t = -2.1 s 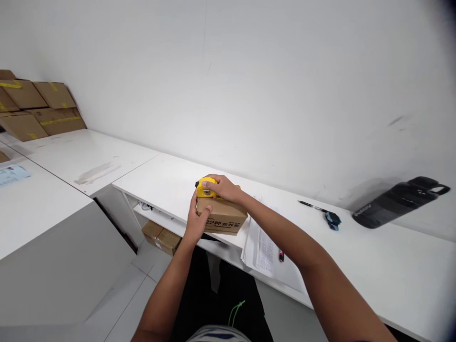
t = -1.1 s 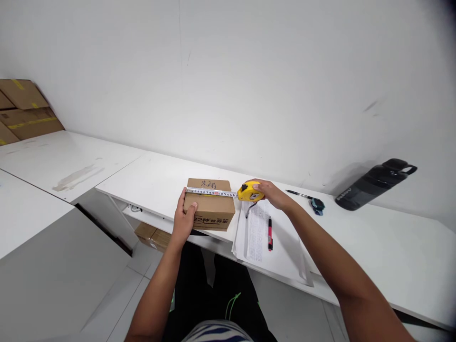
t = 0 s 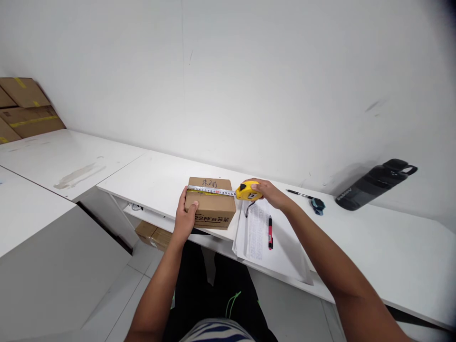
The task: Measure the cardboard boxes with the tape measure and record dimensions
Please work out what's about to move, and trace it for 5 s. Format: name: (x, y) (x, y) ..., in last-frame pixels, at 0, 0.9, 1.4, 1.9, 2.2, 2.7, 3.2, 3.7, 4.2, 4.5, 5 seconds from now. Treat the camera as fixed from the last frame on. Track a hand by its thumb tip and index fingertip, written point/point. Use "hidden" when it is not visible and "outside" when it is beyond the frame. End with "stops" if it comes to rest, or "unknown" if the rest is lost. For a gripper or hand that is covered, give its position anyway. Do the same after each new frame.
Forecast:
small cardboard box with yellow tape: (212, 202) (211, 202) (211, 202) (211, 201) (211, 201) (210, 202) (211, 201) (210, 197) (210, 193) stops
yellow tape measure: (249, 191) (247, 191) (246, 192) (244, 193) (244, 193) (244, 193) (265, 198) (269, 218) (259, 249) (252, 230) (258, 219)
red and black pen: (271, 233) (271, 233) (271, 233) (271, 233) (271, 233) (271, 233) (271, 233) (271, 233) (271, 233) (271, 233) (274, 219)
left hand: (195, 201)/(187, 186) (195, 200)/(189, 187) (195, 200)/(189, 186) (195, 200)/(188, 187) (195, 200)/(188, 187) (194, 200)/(188, 187) (195, 200)/(188, 186) (198, 199)/(187, 186) (237, 231)/(240, 231) (256, 216)/(245, 221) (266, 208)/(251, 209)
right hand: (249, 184)/(242, 186) (243, 188)/(238, 189) (239, 189)/(236, 191) (237, 192)/(235, 191) (236, 192)/(237, 190) (235, 191)/(237, 190) (262, 197)/(256, 190) (267, 220)/(256, 208) (248, 251)/(252, 230) (262, 232)/(255, 214) (280, 218)/(274, 214)

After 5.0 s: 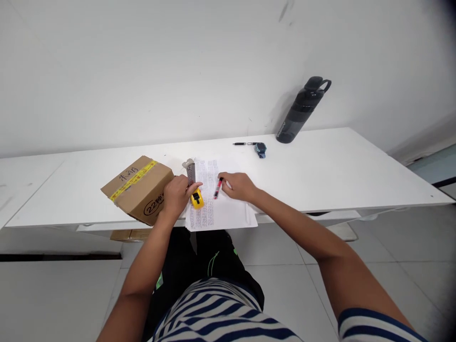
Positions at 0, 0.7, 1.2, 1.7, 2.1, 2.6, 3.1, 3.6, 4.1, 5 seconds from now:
yellow tape measure: (197, 198) (200, 199) (200, 198) (202, 200) (200, 201) (200, 200) (200, 202) (196, 206) (168, 219) (165, 169)
red and black pen: (219, 187) (235, 191) (235, 192) (236, 192) (236, 192) (236, 191) (237, 191) (227, 190) (217, 193) (193, 199)
left hand: (201, 184)/(189, 190) (200, 183)/(197, 188) (203, 182)/(199, 187) (204, 188)/(203, 192) (200, 187)/(199, 191) (203, 186)/(199, 190) (206, 185)/(199, 188) (201, 191)/(199, 194) (122, 197)/(147, 190) (115, 207)/(103, 193)
right hand: (221, 185)/(217, 183) (216, 192)/(227, 199) (216, 191)/(226, 200) (217, 191)/(227, 200) (216, 192)/(228, 200) (217, 192)/(226, 201) (218, 191)/(229, 200) (224, 186)/(223, 179) (166, 235)/(170, 196) (164, 177)/(161, 167)

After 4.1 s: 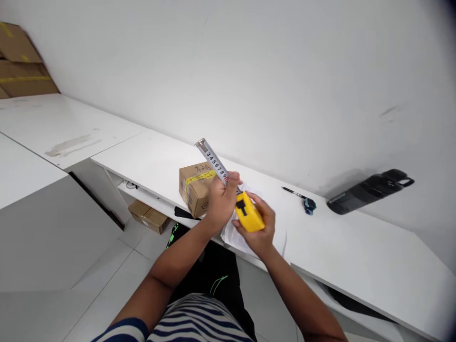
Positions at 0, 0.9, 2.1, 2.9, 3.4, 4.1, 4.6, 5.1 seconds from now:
small cardboard box with yellow tape: (197, 187) (207, 186) (210, 182) (209, 188) (208, 194) (207, 185) (201, 190) (204, 196)
yellow tape measure: (249, 213) (239, 174) (246, 213) (213, 162) (197, 167) (247, 180) (217, 160) (206, 166)
red and black pen: (263, 217) (248, 210) stops
left hand: (232, 179)/(237, 183) (189, 181)/(182, 166) (243, 213)/(235, 200) (195, 175)/(185, 164) (195, 180)/(188, 167) (194, 176)/(186, 165) (187, 186)/(172, 173) (190, 179)/(186, 174)
right hand: (233, 225)/(254, 197) (238, 179)/(234, 170) (235, 213)/(246, 205) (212, 160)/(215, 157) (192, 169)/(202, 167) (243, 181)/(246, 177) (213, 154)/(214, 154) (198, 171)/(210, 166)

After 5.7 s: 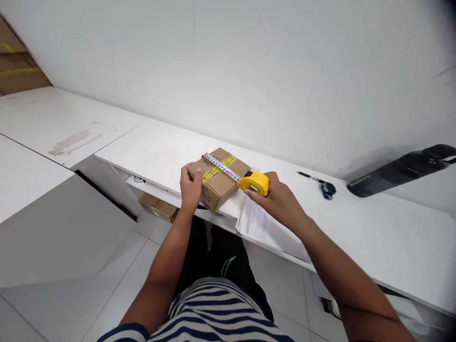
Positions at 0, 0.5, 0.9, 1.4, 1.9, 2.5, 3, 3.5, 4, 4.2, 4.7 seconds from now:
small cardboard box with yellow tape: (218, 179) (226, 176) (208, 178) (202, 185) (204, 183) (206, 176) (206, 177) (198, 176) (206, 176) (201, 177) (214, 178)
yellow tape measure: (255, 183) (277, 165) (245, 169) (188, 153) (192, 145) (239, 171) (248, 177) (259, 164) (245, 174) (261, 170) (279, 168)
left hand: (198, 169)/(194, 164) (194, 168)/(194, 167) (183, 166)/(186, 165) (193, 168)/(181, 154) (194, 168)/(182, 155) (193, 167)/(188, 157) (192, 166)/(187, 157) (169, 171)/(168, 164) (174, 174)/(175, 175) (170, 174)/(180, 174) (192, 179)/(186, 168)
right hand: (244, 190)/(258, 185) (282, 159)/(270, 165) (250, 164)/(238, 173) (186, 159)/(194, 147) (187, 154)/(196, 145) (236, 182)/(245, 172) (242, 185)/(251, 177) (254, 166)/(262, 161) (241, 182)/(250, 169) (254, 177)/(266, 166) (274, 172)/(284, 165)

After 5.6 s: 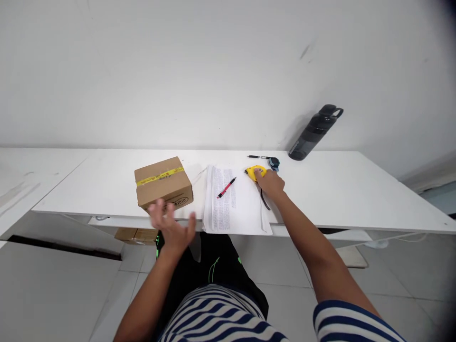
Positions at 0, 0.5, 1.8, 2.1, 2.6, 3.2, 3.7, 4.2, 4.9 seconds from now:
small cardboard box with yellow tape: (164, 185) (164, 185) (164, 185) (164, 185) (164, 185) (164, 185) (164, 185) (170, 188) (175, 198)
yellow tape measure: (256, 173) (260, 172) (260, 172) (260, 172) (260, 172) (260, 172) (252, 173) (178, 162) (146, 188)
red and black pen: (227, 187) (242, 183) (254, 198) (255, 199) (256, 198) (256, 200) (215, 207) stops
left hand: (192, 211)/(170, 195) (222, 221)/(221, 205) unknown
right hand: (256, 169)/(263, 172) (235, 181)/(233, 182) (235, 198)/(245, 207) (235, 199)/(245, 208) (236, 198)/(247, 207) (234, 195)/(237, 204) (254, 172)/(262, 173) (184, 166)/(181, 149) (162, 186)/(149, 178)

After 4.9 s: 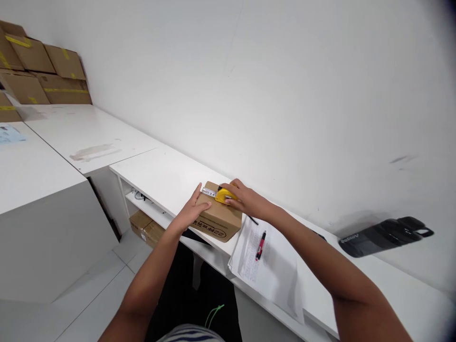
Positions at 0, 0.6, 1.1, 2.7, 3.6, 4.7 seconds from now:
small cardboard box with yellow tape: (217, 214) (218, 207) (215, 209) (208, 207) (216, 205) (209, 208)
yellow tape measure: (225, 196) (254, 196) (224, 175) (253, 188) hidden (206, 181)
left hand: (210, 202)/(200, 184) (208, 197)/(202, 183) (203, 189)/(194, 181) (188, 194)/(188, 190) (200, 190)/(199, 187) (202, 193)/(194, 181)
right hand: (228, 200)/(219, 188) (253, 200)/(249, 184) (220, 176)/(221, 165) (256, 185)/(257, 179) unknown

